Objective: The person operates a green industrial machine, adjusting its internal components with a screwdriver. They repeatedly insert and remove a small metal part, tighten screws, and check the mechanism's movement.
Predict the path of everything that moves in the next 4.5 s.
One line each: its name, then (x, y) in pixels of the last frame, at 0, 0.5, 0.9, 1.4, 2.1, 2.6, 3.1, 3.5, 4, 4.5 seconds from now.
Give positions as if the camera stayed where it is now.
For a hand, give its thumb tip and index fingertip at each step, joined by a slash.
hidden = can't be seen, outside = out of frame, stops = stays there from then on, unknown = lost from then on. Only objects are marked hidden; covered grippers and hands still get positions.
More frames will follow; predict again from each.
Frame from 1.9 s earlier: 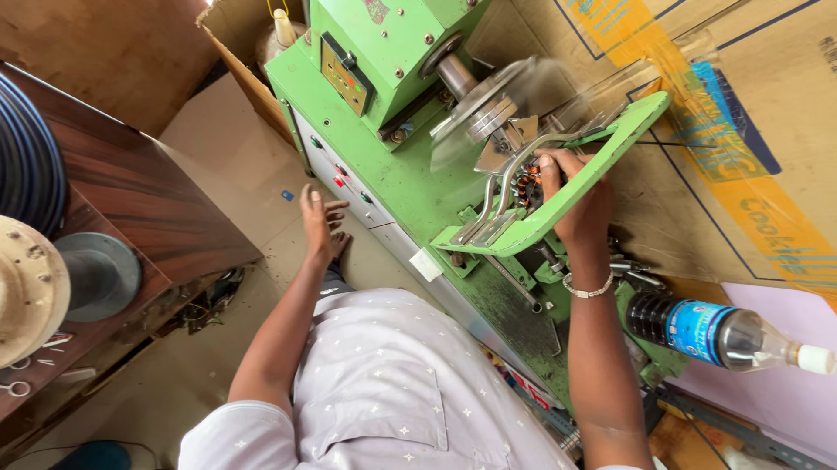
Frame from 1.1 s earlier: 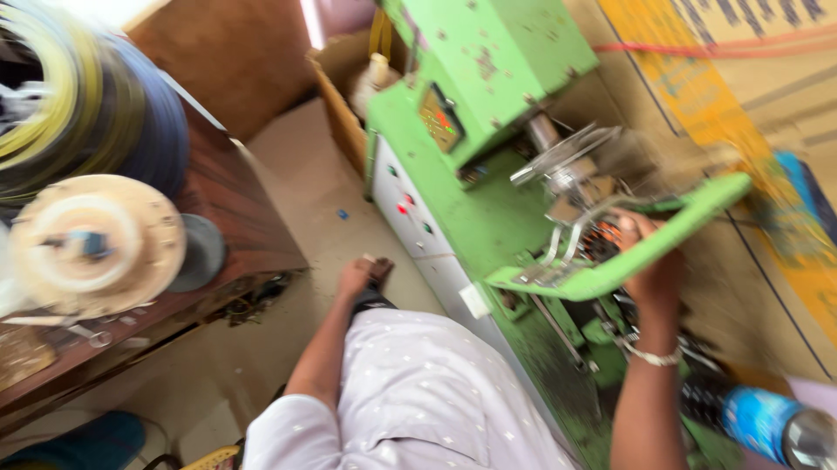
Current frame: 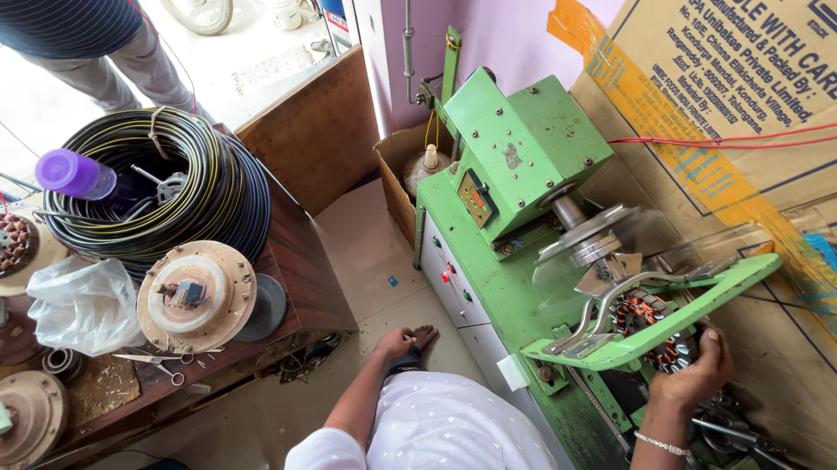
right hand: (711, 333)/(700, 321) (710, 333)/(701, 323) (709, 332)/(697, 321) (709, 334)/(696, 322) (693, 338)/(700, 331) stops

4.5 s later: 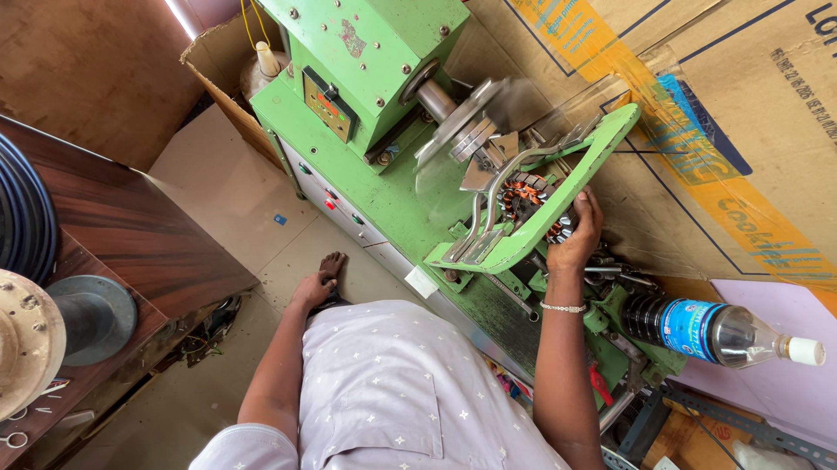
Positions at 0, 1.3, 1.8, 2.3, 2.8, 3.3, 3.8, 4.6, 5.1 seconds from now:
copper-wound motor stator: (538, 209) (541, 207) (545, 210) (547, 210) (556, 205) (555, 200) (550, 203) (569, 201) (568, 191)
left hand: (338, 281)/(336, 274) (343, 283)/(341, 275) (347, 287)/(345, 279) (349, 288)/(348, 281) (345, 288)/(342, 281) (346, 284)/(342, 277) (345, 273)/(342, 267) (346, 212)/(350, 206) (476, 176)/(466, 177)
right hand: (584, 195)/(578, 180) (589, 194)/(579, 181) (586, 200)/(586, 192) (592, 195)/(588, 187) (584, 200)/(570, 199) (585, 197)/(573, 193) (563, 197)/(541, 191) (609, 205)/(599, 203) (611, 200)/(601, 194)

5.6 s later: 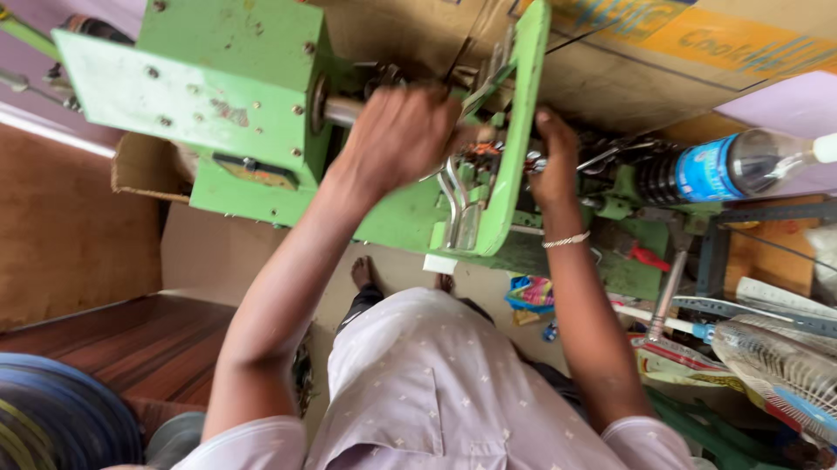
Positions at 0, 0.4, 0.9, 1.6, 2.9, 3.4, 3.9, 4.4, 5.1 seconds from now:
copper-wound motor stator: (504, 153) (523, 157) (523, 157) (523, 157) (514, 139) (522, 145) (544, 149) (539, 142) (533, 154)
curved metal winding arm: (399, 111) (380, 174) (388, 178) (377, 179) (377, 160) stops
steel lever handle: (667, 295) (667, 295) (717, 311) (750, 272) stops
left hand: (476, 133)/(441, 122) (453, 276)/(455, 227) (467, 289)/(467, 228) (461, 282)/(456, 229) (354, 218)/(387, 217) (387, 225)/(391, 227) (494, 153)/(508, 113) (508, 152)/(526, 113) (519, 164)/(532, 131)
right hand: (548, 117)/(533, 112) (604, 234)/(605, 214) (736, 324)/(731, 325) (626, 174)/(619, 168) (506, 147)/(514, 123) (532, 148)/(550, 109) (584, 208)/(576, 189) (596, 247)/(588, 240) (553, 199)/(553, 181)

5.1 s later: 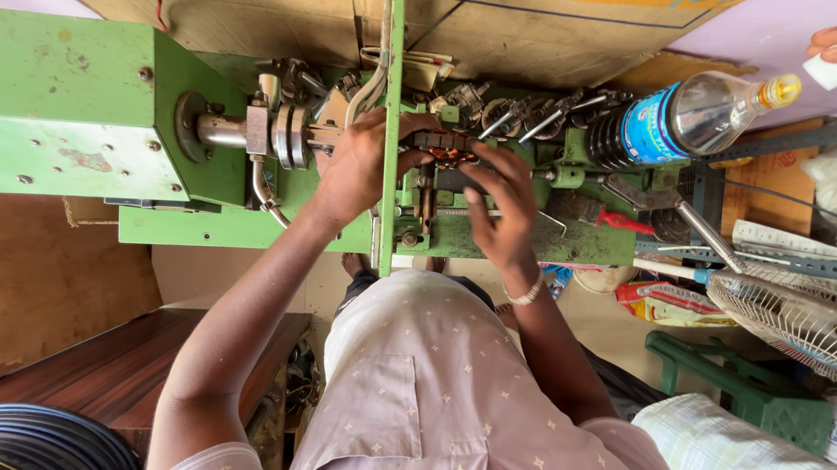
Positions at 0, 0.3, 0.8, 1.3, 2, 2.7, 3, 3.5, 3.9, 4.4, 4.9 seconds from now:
copper-wound motor stator: (434, 148) (423, 147) (431, 155) (416, 60) (416, 60) (416, 60) (416, 60) (416, 60) (416, 60) (405, 58) (410, 52)
green-handled screwdriver: hidden hidden hidden hidden (179, 450) outside (296, 447) (537, 143) (498, 92) (504, 103) (465, 82)
small thin metal piece: hidden hidden hidden hidden (338, 293) (380, 318) (360, 346) (224, 155) hidden hidden hidden
left hand: (427, 159)/(431, 123) (429, 165)/(441, 126) (431, 169)/(435, 131) (311, 222)/(299, 211) (210, 440)/(205, 437) outside (302, 438)/(300, 443) (238, 159)/(230, 153) (376, 79)/(374, 14) (401, 85)/(416, 28) (403, 81)/(418, 33)
right hand: (475, 188)/(469, 169) (458, 174)/(444, 149) (471, 183)/(468, 160) (451, 190)/(436, 194) (333, 288)/(326, 290) (373, 321)/(365, 317) (352, 346)/(355, 354) (547, 124)/(519, 125) (504, 107)/(503, 91) (501, 115)/(502, 100) (455, 104)/(460, 70)

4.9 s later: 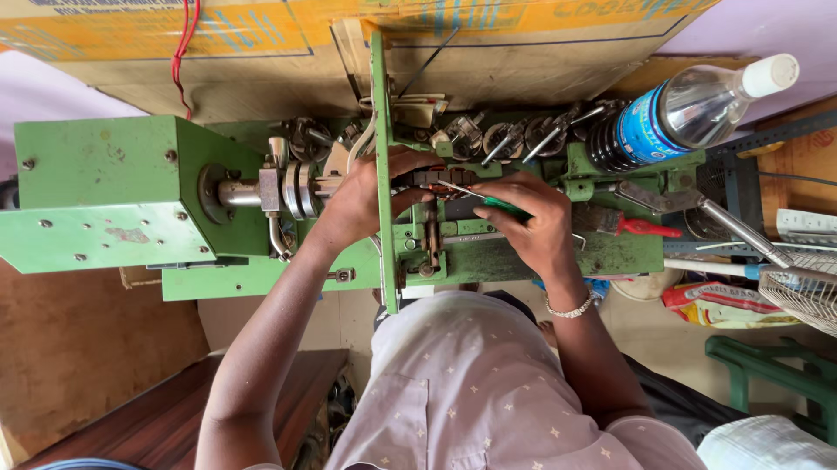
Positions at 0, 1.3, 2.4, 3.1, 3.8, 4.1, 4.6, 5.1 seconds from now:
green-handled screwdriver: (487, 200) (477, 183) (471, 186) (473, 183) (475, 181) (471, 179) (470, 170) (453, 180)
right hand: (479, 211)/(480, 185) (480, 192)/(470, 170) (481, 198)/(471, 179) (483, 196)/(473, 175) (482, 191)/(476, 173) (483, 191)/(473, 171) (489, 182)/(472, 162) (484, 185)/(458, 174)

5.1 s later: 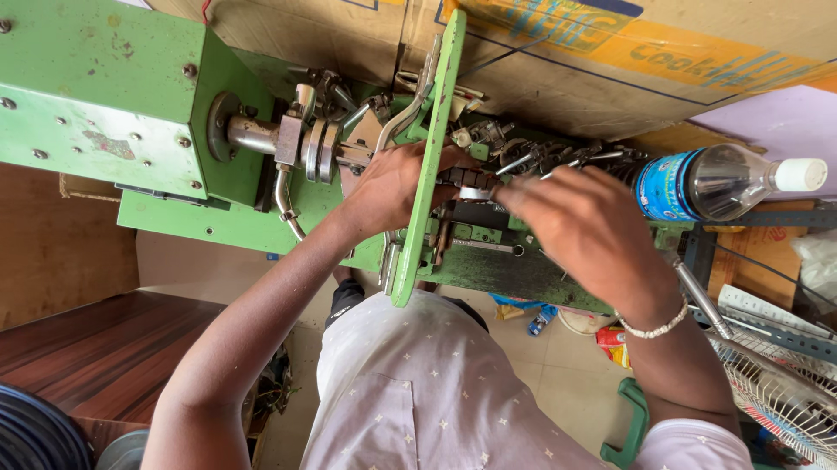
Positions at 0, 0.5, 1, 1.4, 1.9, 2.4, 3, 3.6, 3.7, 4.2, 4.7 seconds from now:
green-handled screwdriver: (504, 197) (532, 196) (521, 191) (523, 193) (528, 190) (513, 188) (547, 184) (523, 194) (522, 192) (525, 184) (507, 169)
right hand: (524, 208)/(502, 190) (525, 211)/(528, 182) (520, 205)/(518, 184) (520, 204)/(518, 185) (521, 207)/(516, 182) (520, 205)/(518, 186) (537, 198)/(545, 160) (519, 211)/(520, 186) (521, 209)/(521, 182) (522, 199)/(520, 151) (492, 182)/(496, 129)

